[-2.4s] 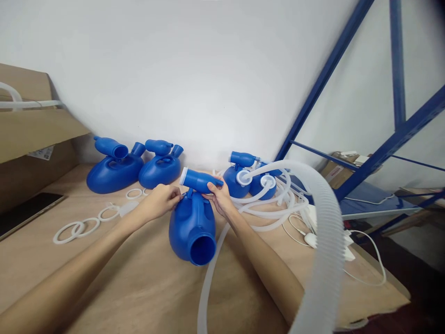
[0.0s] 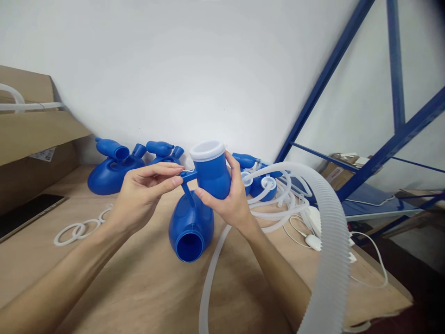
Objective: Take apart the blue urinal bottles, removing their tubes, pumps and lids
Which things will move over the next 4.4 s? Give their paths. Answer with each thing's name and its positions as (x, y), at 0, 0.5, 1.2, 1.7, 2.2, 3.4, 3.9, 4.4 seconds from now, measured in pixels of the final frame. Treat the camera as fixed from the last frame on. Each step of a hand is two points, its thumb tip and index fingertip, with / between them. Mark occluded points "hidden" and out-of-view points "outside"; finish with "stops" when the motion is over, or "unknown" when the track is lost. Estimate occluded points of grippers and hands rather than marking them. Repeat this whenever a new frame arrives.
blue spout attachment with white cap: (211, 171) (211, 171) (208, 174) (205, 174) (206, 171) (224, 167) (215, 176) (200, 188)
left hand: (186, 179)/(179, 171) (182, 180)/(186, 178) (189, 186)/(186, 169) (188, 186)/(189, 179) (189, 180)/(194, 173) (157, 179)/(150, 180) (130, 181)/(126, 182) (138, 188)/(135, 177)
right hand: (194, 190)/(218, 147) (196, 190)/(221, 145) (199, 187)/(217, 150) (198, 187)/(208, 150) (201, 184)/(209, 151) (218, 172)/(225, 154) (208, 187)/(216, 164) (196, 200)/(200, 175)

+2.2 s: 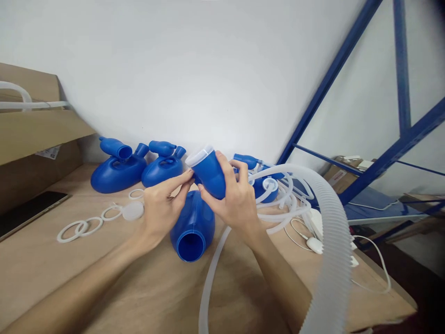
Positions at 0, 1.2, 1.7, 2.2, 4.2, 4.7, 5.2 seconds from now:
blue spout attachment with white cap: (208, 172) (224, 169) (214, 177) (201, 188) hidden hidden (158, 192)
long looped corrugated tube: (334, 212) (334, 212) (334, 212) (334, 212) (334, 212) (334, 212) (272, 240)
left hand: (191, 181)/(195, 173) (159, 179)/(152, 180) (132, 180)/(127, 181) (140, 187)/(137, 176) unknown
right hand: (202, 184)/(211, 152) (219, 173)/(227, 156) (209, 188)/(218, 165) (197, 201)/(201, 176) (302, 184)/(302, 185) unknown

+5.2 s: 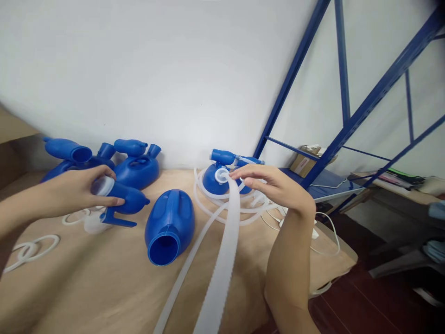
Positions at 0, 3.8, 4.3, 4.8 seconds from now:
blue spout attachment with white cap: (122, 197) (132, 225) stops
long looped corrugated tube: (231, 232) (134, 122) stops
corrugated tube with clear lid: (250, 219) (246, 221) (249, 220) (297, 169)
left hand: (126, 192)/(112, 181) (198, 204)/(200, 194) unknown
right hand: (240, 182)/(228, 177) (263, 193)/(262, 190) (268, 174)/(266, 176) (357, 160)/(320, 165)

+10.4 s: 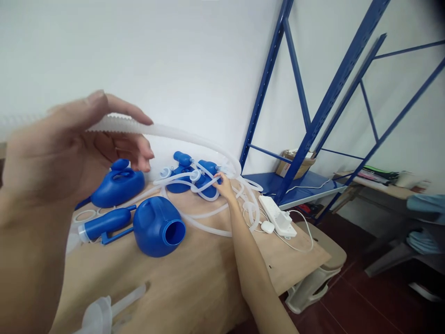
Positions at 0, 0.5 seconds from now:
right hand: (213, 182)/(213, 177) (218, 179)/(220, 168)

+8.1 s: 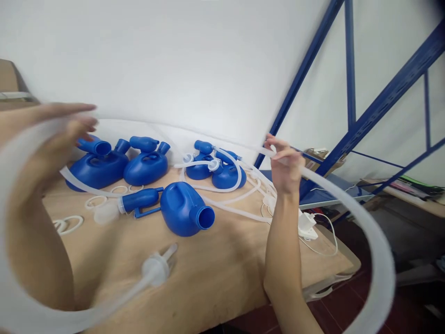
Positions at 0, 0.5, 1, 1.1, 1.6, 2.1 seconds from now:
blue urinal bottle: (185, 208) (185, 209) (178, 218) (179, 223) (191, 222) (199, 223)
corrugated tube with clear lid: (167, 125) (108, 217) (101, 200) (90, 210) (86, 211) (82, 207)
right hand: (296, 152)/(266, 155) (206, 205)/(188, 201) (188, 235)/(176, 221) (180, 241)/(174, 223) (182, 234)/(171, 209) (196, 227)/(189, 203)

